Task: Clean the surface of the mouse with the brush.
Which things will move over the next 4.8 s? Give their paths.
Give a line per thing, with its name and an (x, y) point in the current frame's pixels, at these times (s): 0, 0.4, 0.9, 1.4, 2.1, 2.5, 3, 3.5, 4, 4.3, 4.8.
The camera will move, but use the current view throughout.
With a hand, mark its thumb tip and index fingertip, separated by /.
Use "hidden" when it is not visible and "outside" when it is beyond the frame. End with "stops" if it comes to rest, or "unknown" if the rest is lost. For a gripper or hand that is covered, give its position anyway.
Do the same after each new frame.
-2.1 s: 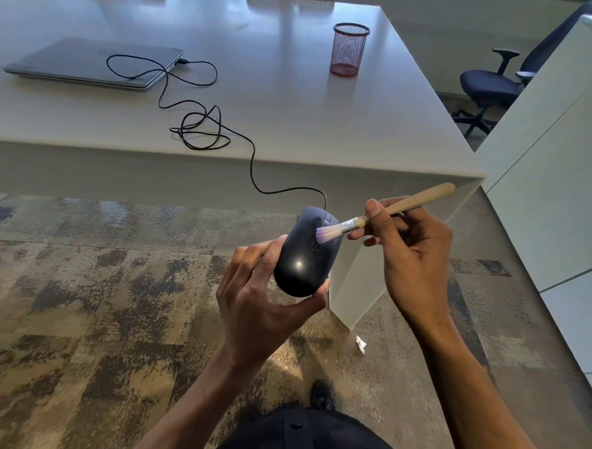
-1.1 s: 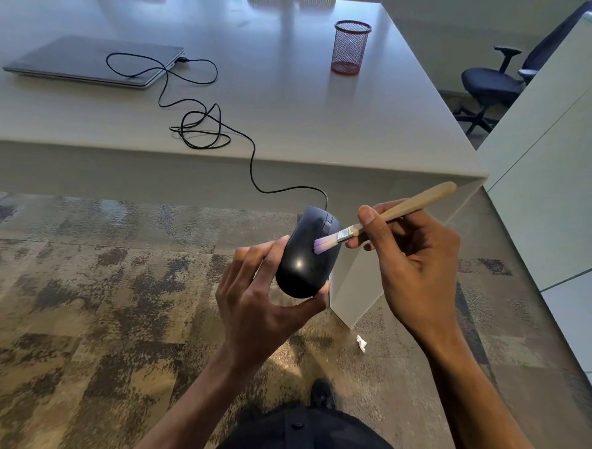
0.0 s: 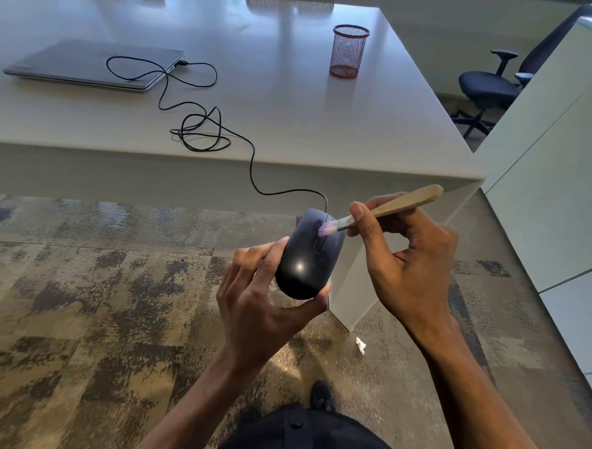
small wooden-handled brush: (381, 211) (375, 218) (365, 220) (364, 202) (362, 198) (356, 208) (361, 199) (362, 203) (356, 206) stops
right hand: (359, 206)/(358, 204) (352, 214)/(350, 214) (344, 217)/(340, 219) (343, 200)/(338, 202) (339, 197)/(339, 196) (330, 211)/(329, 216) (341, 197)/(340, 198) (339, 203)/(336, 205) (333, 206)/(331, 209) (340, 198)/(340, 199) (337, 203)/(332, 207)

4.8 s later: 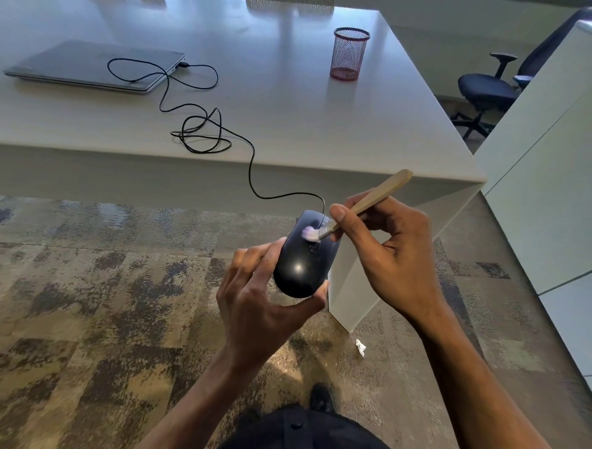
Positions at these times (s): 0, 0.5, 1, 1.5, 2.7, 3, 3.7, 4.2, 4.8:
small wooden-handled brush: (358, 207) (365, 204) (369, 209) (359, 226) (375, 225) (403, 198) (383, 201) (381, 195) (336, 228)
right hand: (339, 206)/(333, 210) (341, 205)/(340, 205) (347, 209)/(343, 209) (345, 218)/(342, 222) (363, 215)/(353, 225) (391, 187)/(382, 194) (364, 197)/(355, 203) (368, 188)/(361, 192) (320, 224)/(311, 231)

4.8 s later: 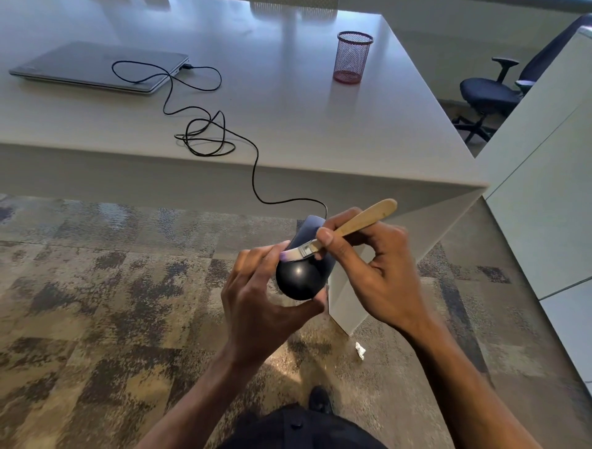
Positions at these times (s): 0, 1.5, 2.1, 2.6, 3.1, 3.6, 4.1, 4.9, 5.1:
small wooden-handled brush: (339, 232) (385, 228) (405, 217) (402, 217) (396, 225) (399, 219) (404, 217) (402, 211) (411, 203)
right hand: (324, 227)/(314, 235) (375, 218)/(366, 226) (390, 208)/(384, 212) (385, 208)/(382, 210) (380, 214)/(375, 221) (381, 212)/(374, 218) (387, 209)/(381, 214) (386, 200)/(381, 204) (392, 195)/(388, 197)

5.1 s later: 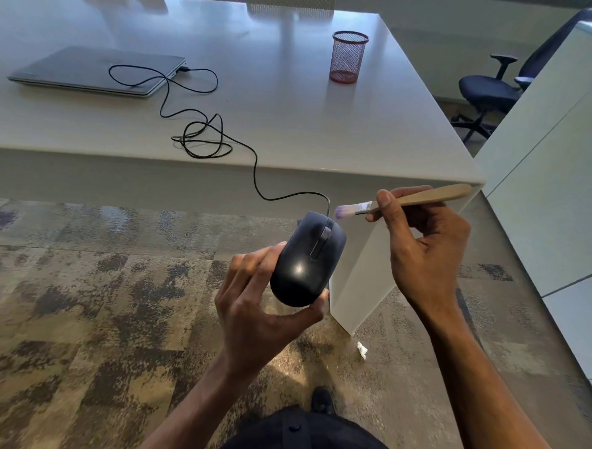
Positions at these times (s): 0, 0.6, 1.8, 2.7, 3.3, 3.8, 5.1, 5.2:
black wired computer mouse: (308, 259) (312, 261) (322, 246) (324, 241) (324, 245) (323, 247) (303, 255) (302, 255)
small wooden-handled brush: (403, 201) (394, 205) (413, 210) (401, 218) (424, 188) (403, 193) (368, 206) (350, 220)
left hand: (321, 285)/(284, 246) (325, 287)/(287, 248) (338, 270)/(303, 235) (340, 266)/(304, 229) (337, 272)/(303, 232) (334, 276)/(301, 233) (317, 284)/(282, 242) (318, 282)/(282, 241)
right hand: (385, 192)/(381, 195) (383, 192)/(375, 197) (399, 204)/(389, 211) (388, 211)/(382, 218) (413, 176)/(404, 180) (394, 181)/(385, 184) (353, 199)/(346, 205) (335, 214)/(327, 222)

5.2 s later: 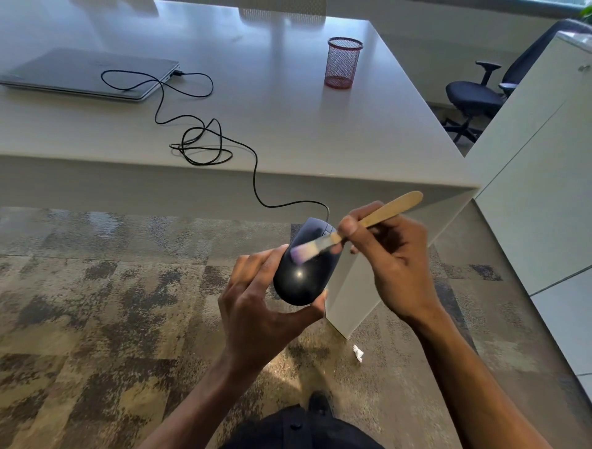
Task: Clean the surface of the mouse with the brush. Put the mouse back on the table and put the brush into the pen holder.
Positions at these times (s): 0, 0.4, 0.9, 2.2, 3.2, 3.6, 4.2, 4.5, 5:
black wired computer mouse: (307, 262) (311, 259) (314, 255) (333, 241) (351, 228) (354, 199) (341, 108) (330, 80) (329, 89)
small wooden-handled brush: (357, 227) (383, 194) (404, 204) (412, 193) (441, 186) (455, 171) (429, 95) (406, 67) (391, 51)
left hand: (324, 290)/(286, 248) (326, 289)/(288, 246) (327, 282)/(290, 243) (348, 265)/(310, 232) (366, 253)/(325, 222) (371, 216)/(329, 195) (362, 116)/(325, 104) (350, 86)/(321, 85) (347, 95)/(319, 93)
right hand: (342, 221)/(333, 229) (372, 186)/(365, 191) (394, 194)/(384, 201) (396, 187)/(389, 190) (429, 178)/(428, 180) (445, 161)/(439, 163) (419, 92)/(417, 86) (398, 67)/(396, 63) (385, 51)/(387, 47)

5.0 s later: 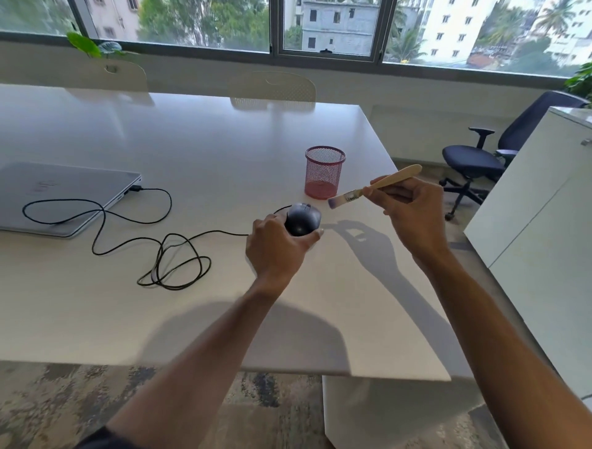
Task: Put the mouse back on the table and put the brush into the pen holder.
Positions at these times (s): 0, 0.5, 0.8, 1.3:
small wooden-handled brush: (375, 187) (368, 178) (363, 166) (341, 141)
left hand: (325, 228)/(291, 220) (326, 238)/(285, 235) (327, 242)/(283, 239) (298, 259)/(274, 230)
right hand: (366, 187)/(370, 182) (364, 180)/(364, 175) (359, 163)/(361, 159) (335, 139)/(340, 137)

